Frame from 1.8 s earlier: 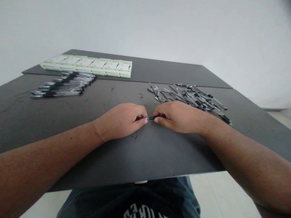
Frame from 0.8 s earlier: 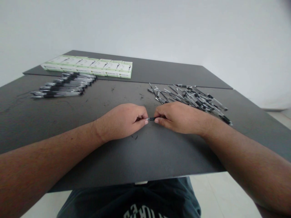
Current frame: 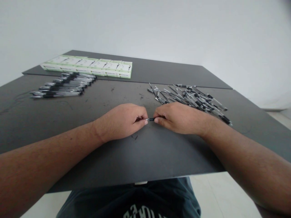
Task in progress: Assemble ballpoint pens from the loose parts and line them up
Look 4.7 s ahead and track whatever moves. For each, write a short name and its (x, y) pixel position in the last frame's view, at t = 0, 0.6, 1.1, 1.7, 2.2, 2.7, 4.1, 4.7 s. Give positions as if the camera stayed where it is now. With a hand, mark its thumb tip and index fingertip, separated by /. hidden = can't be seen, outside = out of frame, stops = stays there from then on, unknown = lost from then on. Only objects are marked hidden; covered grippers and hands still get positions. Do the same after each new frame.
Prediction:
clear pen with black grip and silver tip: (155, 119) (155, 119) (160, 106) (165, 93) (172, 84) (170, 83) (169, 85) (155, 105)
left hand: (145, 121)/(144, 123) (145, 121)/(143, 122) (143, 116)/(144, 108) (141, 114)/(143, 111) (156, 111)/(157, 111) (175, 120)/(180, 115) (174, 114)/(174, 114) (127, 94)/(125, 92)
right hand: (156, 120)/(157, 122) (156, 120)/(157, 122) (161, 107)/(159, 109) (165, 95)/(164, 97) (172, 85)/(169, 89) (172, 84)/(168, 86) (170, 86)/(167, 88) (156, 106)/(155, 107)

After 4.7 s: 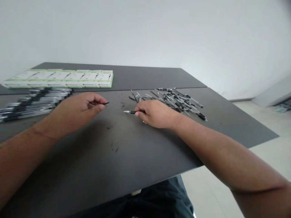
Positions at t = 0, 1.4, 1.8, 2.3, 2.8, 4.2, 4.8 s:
clear pen with black grip and silver tip: (135, 113) (134, 118) (136, 118) (135, 119) (133, 122) (132, 124) (131, 123)
pen cap with black clip: (105, 104) (116, 117) (115, 118) (117, 119) (120, 122) (122, 125) (124, 124)
left hand: (105, 106)/(104, 103) (116, 120)/(115, 120) (116, 120)/(117, 120) (117, 121)/(117, 121) (120, 125)/(121, 124) (122, 126)/(123, 126) (123, 127)/(125, 125)
right hand: (136, 114)/(136, 115) (136, 119)/(136, 121) (137, 119)/(135, 121) (136, 120)/(136, 121) (135, 123)/(134, 124) (133, 126)/(134, 127) (133, 126)/(131, 125)

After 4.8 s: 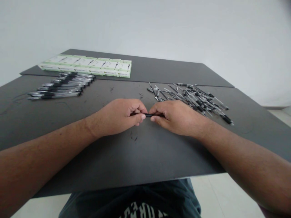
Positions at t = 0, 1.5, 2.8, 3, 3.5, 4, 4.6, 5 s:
clear pen with black grip and silver tip: (151, 115) (142, 105) hidden hidden hidden hidden hidden hidden
left hand: (143, 118)/(144, 116) (127, 108)/(129, 104) (85, 104)/(83, 103) (117, 107)/(116, 106) (138, 115)/(139, 114) stops
right hand: (153, 118)/(150, 117) (156, 110)/(154, 107) (154, 118)/(151, 116) (157, 112)/(152, 111) (196, 86)/(190, 86) (194, 93)/(189, 93) (194, 92)/(188, 92) (191, 94)/(186, 95)

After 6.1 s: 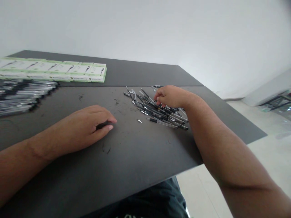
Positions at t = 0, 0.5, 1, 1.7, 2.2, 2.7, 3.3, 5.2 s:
right hand: (160, 102)/(155, 102) (157, 102)/(153, 103) (154, 103)/(151, 105) (176, 92)/(170, 92) (175, 92)/(170, 93) (173, 95)/(168, 95) (178, 92)/(174, 92) (180, 91)/(181, 88)

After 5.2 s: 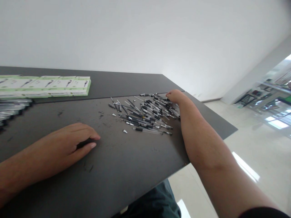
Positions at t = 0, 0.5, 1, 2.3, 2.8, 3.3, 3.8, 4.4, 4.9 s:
clear pen barrel with black grip: (147, 131) (147, 131) (147, 131) (147, 131) (147, 131) (147, 131) (148, 132) (139, 127) (132, 107)

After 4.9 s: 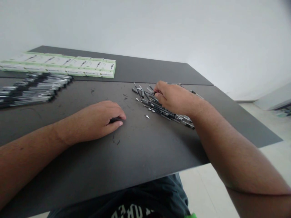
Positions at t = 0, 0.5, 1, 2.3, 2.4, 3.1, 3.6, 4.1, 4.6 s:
clear pen barrel with black grip: (157, 93) (158, 103) (158, 104) (157, 104) (157, 105) (158, 102) (162, 87) (163, 82) (142, 114)
left hand: (122, 123)/(124, 122) (122, 123)/(124, 122) (122, 123)/(124, 123) (122, 124)/(124, 122) (122, 124)/(124, 122) (122, 124)/(124, 122) (122, 124)/(124, 122) (122, 122)/(125, 120) (125, 120)/(128, 115)
right hand: (157, 95)/(155, 93) (157, 108)/(158, 108) (158, 110)/(159, 110) (158, 111)/(158, 111) (158, 111)/(158, 112) (158, 108)/(158, 109) (159, 92)/(158, 94) (157, 88)/(154, 82) (139, 117)/(134, 116)

